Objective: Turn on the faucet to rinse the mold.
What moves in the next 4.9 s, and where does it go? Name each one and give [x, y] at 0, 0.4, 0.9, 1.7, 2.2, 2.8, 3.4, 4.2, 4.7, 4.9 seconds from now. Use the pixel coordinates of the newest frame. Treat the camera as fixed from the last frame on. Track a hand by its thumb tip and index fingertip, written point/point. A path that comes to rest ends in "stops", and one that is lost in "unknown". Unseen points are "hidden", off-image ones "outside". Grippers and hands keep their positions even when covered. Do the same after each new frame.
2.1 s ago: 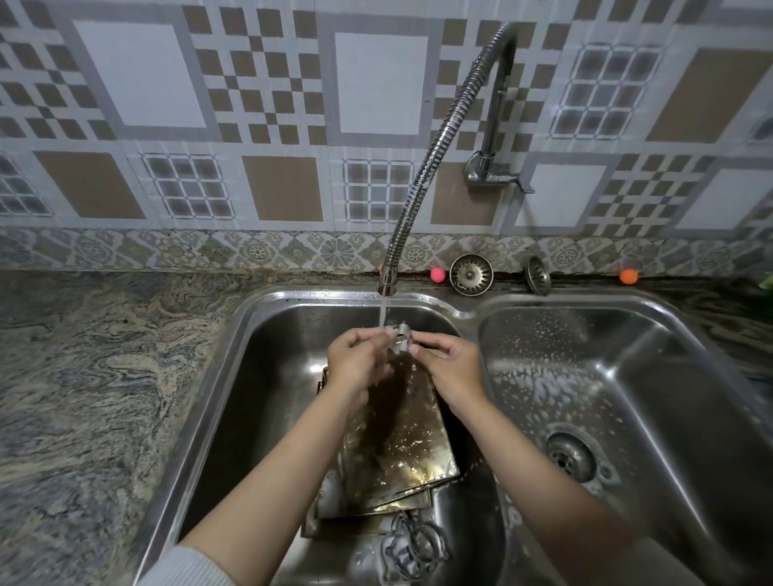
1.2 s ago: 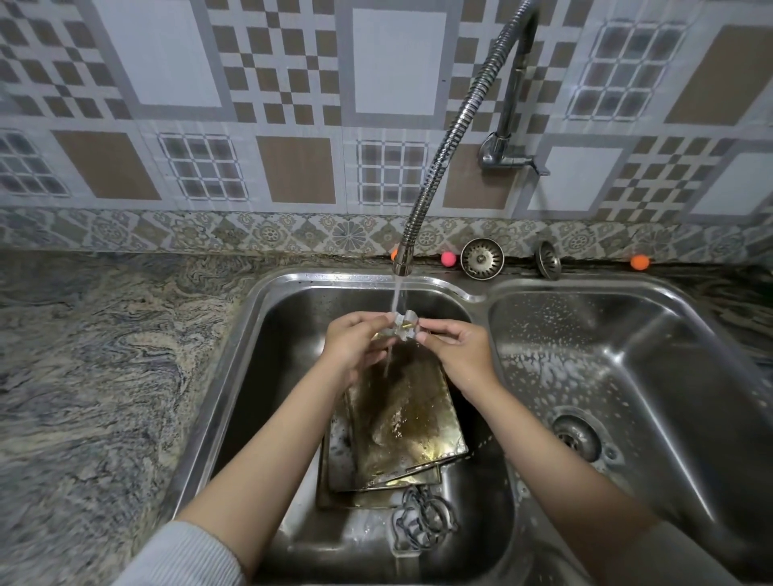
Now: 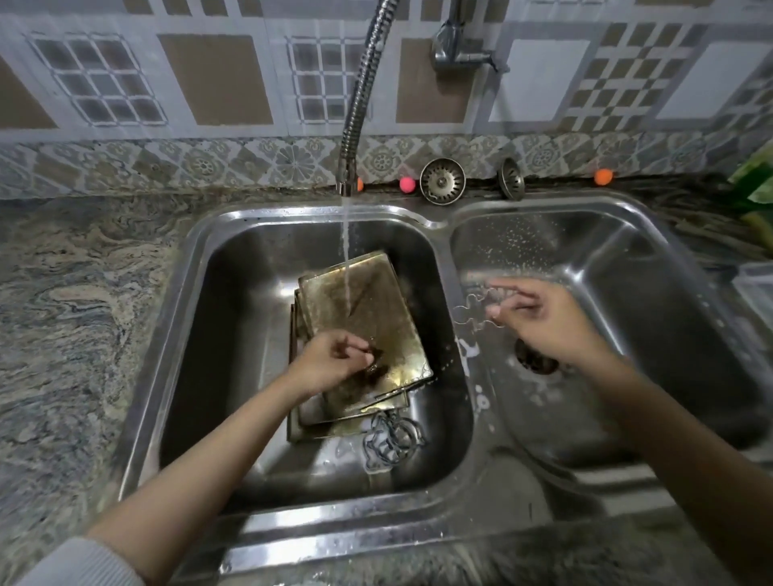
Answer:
snowflake-shaped metal cookie cutter: [478, 309] [527, 421] [521, 424] stops
rounded metal cookie cutter: [405, 435] [408, 439] [407, 385] [363, 252] [344, 248] [360, 248] [326, 250] [543, 323] [531, 423] [526, 419]
left hand: [371, 360]/[369, 349] [378, 443]/[398, 419] [385, 398]/[394, 376] [346, 267]/[349, 249] [326, 258]/[328, 247] [345, 260]/[348, 245] [311, 263]/[311, 250] [374, 381]/[381, 367] [396, 466]/[418, 411] [403, 467]/[416, 411]
right hand: [490, 310]/[485, 280] [534, 429]/[536, 433] [528, 347]/[515, 336] [374, 263]/[376, 242] [361, 265]/[363, 244] [376, 262]/[379, 242] [342, 264]/[345, 242] [558, 332]/[556, 316] [540, 421]/[533, 415] [536, 397]/[530, 384]

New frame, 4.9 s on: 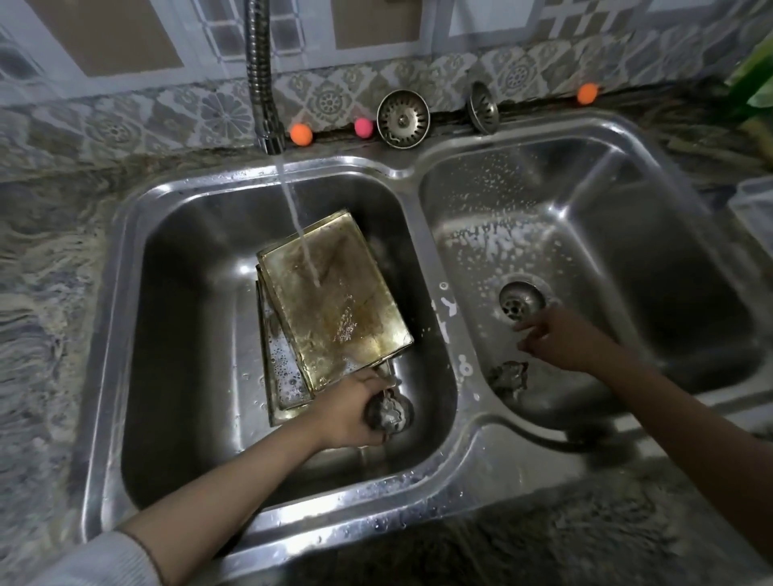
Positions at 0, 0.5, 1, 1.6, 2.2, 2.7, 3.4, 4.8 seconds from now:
wide curved metal cookie cutter: [390, 411] [336, 306] [306, 226] [288, 213] [309, 201] [282, 202] [473, 270] [492, 374]
small fluted metal cookie cutter: hidden [382, 411] [382, 411] [382, 411] [382, 411] [382, 411] [382, 411] [357, 298]
left hand: [388, 437]/[398, 377] [349, 320]/[328, 274] [296, 239]/[285, 204] [268, 225]/[270, 202] [286, 209]/[296, 192] [253, 203]/[260, 196] [344, 305]/[341, 284] [352, 313]/[341, 278]
right hand: [519, 348]/[514, 335] [369, 324]/[355, 288] [335, 239]/[333, 211] [322, 225]/[316, 199] [345, 211]/[339, 186] [318, 215]/[311, 191] [487, 298]/[491, 279] [377, 305]/[368, 276]

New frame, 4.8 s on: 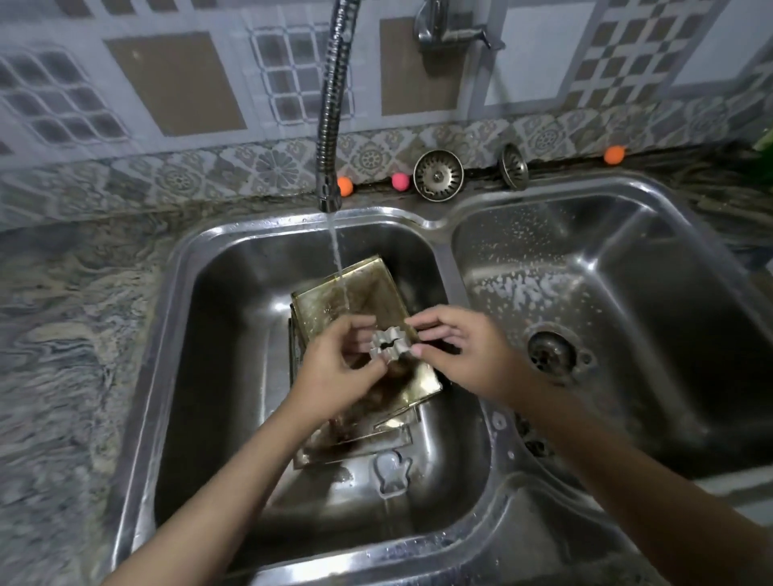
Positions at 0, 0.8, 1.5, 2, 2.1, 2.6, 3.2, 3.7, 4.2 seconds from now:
small fluted metal cookie cutter: [391, 344] [342, 263] [351, 260] [339, 258] [338, 258] [339, 264] [338, 245] [362, 264] [560, 412]
left hand: [385, 358]/[377, 323] [328, 260]/[328, 245] [339, 260]/[339, 244] [328, 253]/[330, 251] [324, 250]/[325, 251] [328, 245]/[328, 249] [326, 241]/[325, 238] [349, 270]/[347, 255] [397, 466]/[397, 436]
right hand: [411, 353]/[405, 324] [351, 267]/[350, 247] [359, 267]/[361, 246] [350, 265]/[351, 244] [347, 263]/[345, 244] [351, 262]/[349, 244] [351, 251]/[350, 231] [372, 274]/[376, 261] [567, 438]/[561, 397]

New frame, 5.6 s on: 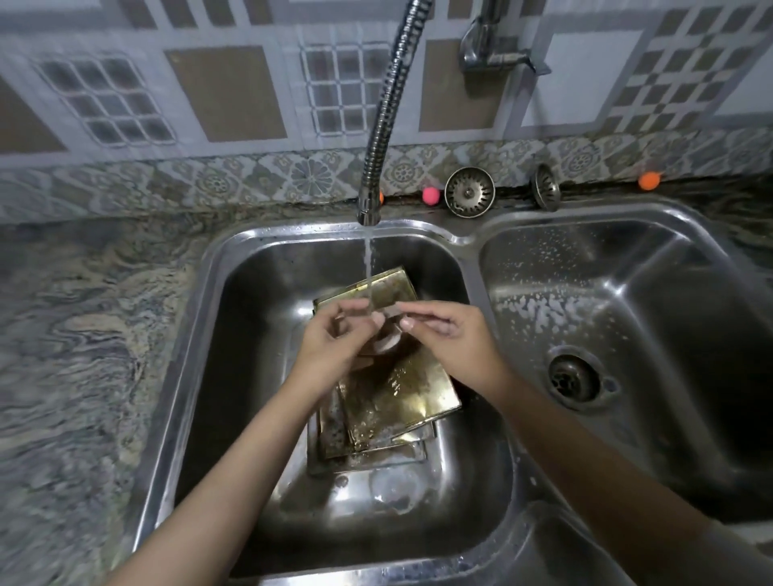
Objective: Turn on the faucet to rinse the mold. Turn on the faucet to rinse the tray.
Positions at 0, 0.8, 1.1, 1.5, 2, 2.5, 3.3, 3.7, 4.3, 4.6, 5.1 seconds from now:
mitten-shaped metal cookie cutter: [385, 330] [367, 281] [375, 278] [381, 272] [357, 272] [387, 269] [481, 346] [576, 449] hidden hidden hidden
tarnished golden baking tray: [386, 359] [386, 359] [386, 359] [386, 359] [386, 359] [386, 359] [386, 359] [386, 355] [382, 362] [377, 348] [391, 324]
left hand: [381, 319]/[371, 306] [359, 267]/[363, 261] [366, 268]/[371, 259] [373, 263]/[377, 252] [346, 261]/[347, 249] [376, 260]/[380, 247] [384, 332]/[376, 309] [345, 384]/[340, 363] [343, 366]/[335, 343] [342, 346]/[339, 311] [323, 347]/[318, 305]
right hand: [406, 327]/[400, 303] [389, 284]/[381, 267] [396, 280]/[388, 268] [404, 275]/[397, 262] [378, 275]/[372, 263] [407, 271]/[402, 258] [494, 366]/[508, 334] [584, 474]/[582, 432] [531, 396]/[537, 379] [410, 385]/[408, 352] [346, 353]/[332, 304]

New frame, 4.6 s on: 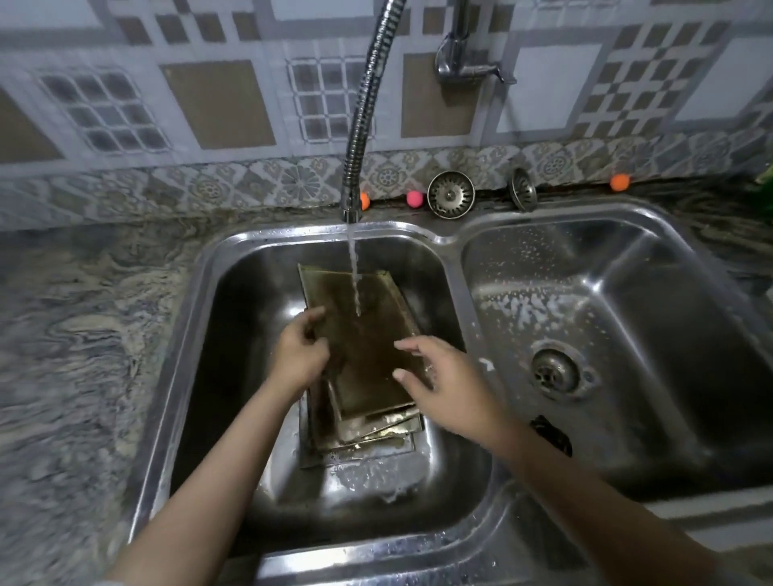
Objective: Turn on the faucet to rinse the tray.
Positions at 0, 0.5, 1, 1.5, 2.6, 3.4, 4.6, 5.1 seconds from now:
tarnished golden baking tray: [362, 340] [374, 314] [376, 318] [365, 310] [346, 296] [386, 301] [393, 314] [381, 310]
left hand: [330, 340]/[327, 308] [311, 340]/[306, 300] [324, 330]/[323, 289] [306, 325]/[302, 285] [358, 281]/[355, 252] [324, 303]/[317, 263] [335, 308]/[330, 269] [323, 307]/[316, 270]
right hand: [394, 373]/[391, 343] [333, 344]/[319, 299] [358, 284]/[376, 248] [336, 343]/[316, 299] [364, 344]/[364, 279] [327, 334]/[323, 279] [367, 256]/[388, 212] [344, 291]/[354, 238]

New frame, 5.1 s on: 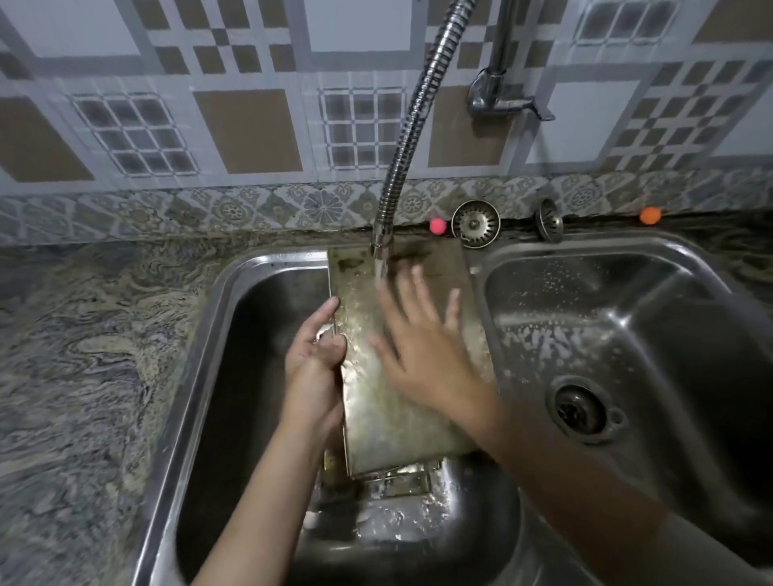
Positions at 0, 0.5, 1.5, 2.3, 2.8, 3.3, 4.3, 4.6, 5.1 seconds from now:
tarnished golden baking tray: [409, 352] [382, 345] [407, 340] [650, 349] [587, 382] [577, 388] stops
tarnished golden baking tray: hidden hidden hidden [388, 389] [396, 385] [398, 355] [402, 352] [396, 349] [365, 352]
left hand: [346, 342]/[341, 303] [311, 342]/[308, 307] [339, 338]/[345, 305] [362, 418]/[363, 405] [350, 387]/[355, 362] [341, 350]/[344, 323] [328, 353]/[330, 329] [323, 353]/[325, 325] [290, 356]/[291, 329]
right hand: [369, 327]/[381, 272] [439, 350]/[432, 303] [454, 342]/[451, 296] [704, 341]/[680, 310] [639, 381]/[634, 354] [533, 348]/[533, 316] [386, 335]/[392, 290] [354, 384]/[343, 333] [403, 362]/[403, 310]

